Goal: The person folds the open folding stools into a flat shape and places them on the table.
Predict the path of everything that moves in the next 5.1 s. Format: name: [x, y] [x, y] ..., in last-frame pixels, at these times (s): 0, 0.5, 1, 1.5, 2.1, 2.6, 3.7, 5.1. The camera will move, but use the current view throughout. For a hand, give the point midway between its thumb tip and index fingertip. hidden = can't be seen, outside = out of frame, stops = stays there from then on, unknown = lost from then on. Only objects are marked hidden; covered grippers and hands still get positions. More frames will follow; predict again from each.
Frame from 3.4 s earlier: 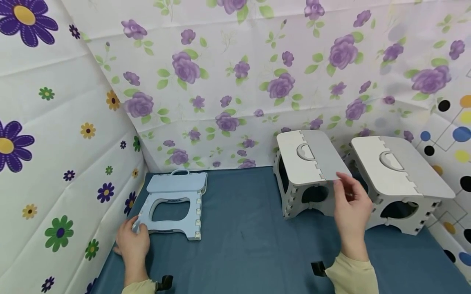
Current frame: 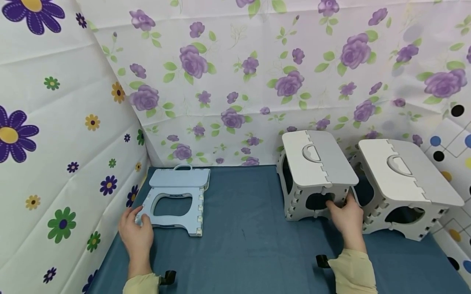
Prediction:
white folding stool: [315, 175] [310, 178] [309, 178] [296, 184] [282, 189] [269, 192] [260, 195] [256, 187]
left hand: [142, 209] [142, 209] [142, 208] [144, 207] [169, 201] [189, 197] [229, 199] [231, 206]
right hand: [330, 195] [328, 197] [327, 196] [317, 196] [308, 196] [300, 192] [293, 190] [285, 208]

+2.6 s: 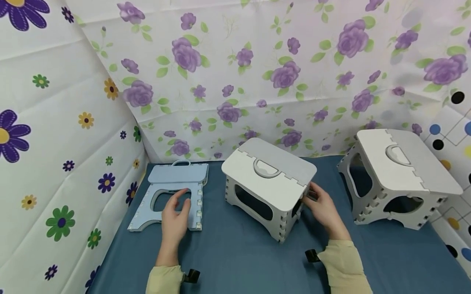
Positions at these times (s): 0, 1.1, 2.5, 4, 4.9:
white folding stool: [267, 186] [259, 189] [254, 181] stops
left hand: [187, 193] [228, 193] [229, 201] [230, 205] [230, 205]
right hand: [298, 186] [291, 183] [284, 201] [276, 204] [276, 204]

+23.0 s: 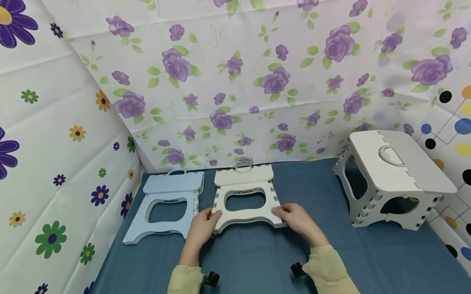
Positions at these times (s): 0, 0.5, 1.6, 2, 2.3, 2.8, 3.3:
white folding stool: [245, 195] [244, 197] [237, 198] stops
left hand: [218, 209] [214, 204] [210, 202] [209, 202] [209, 202] stops
right hand: [270, 209] [267, 214] [260, 216] stops

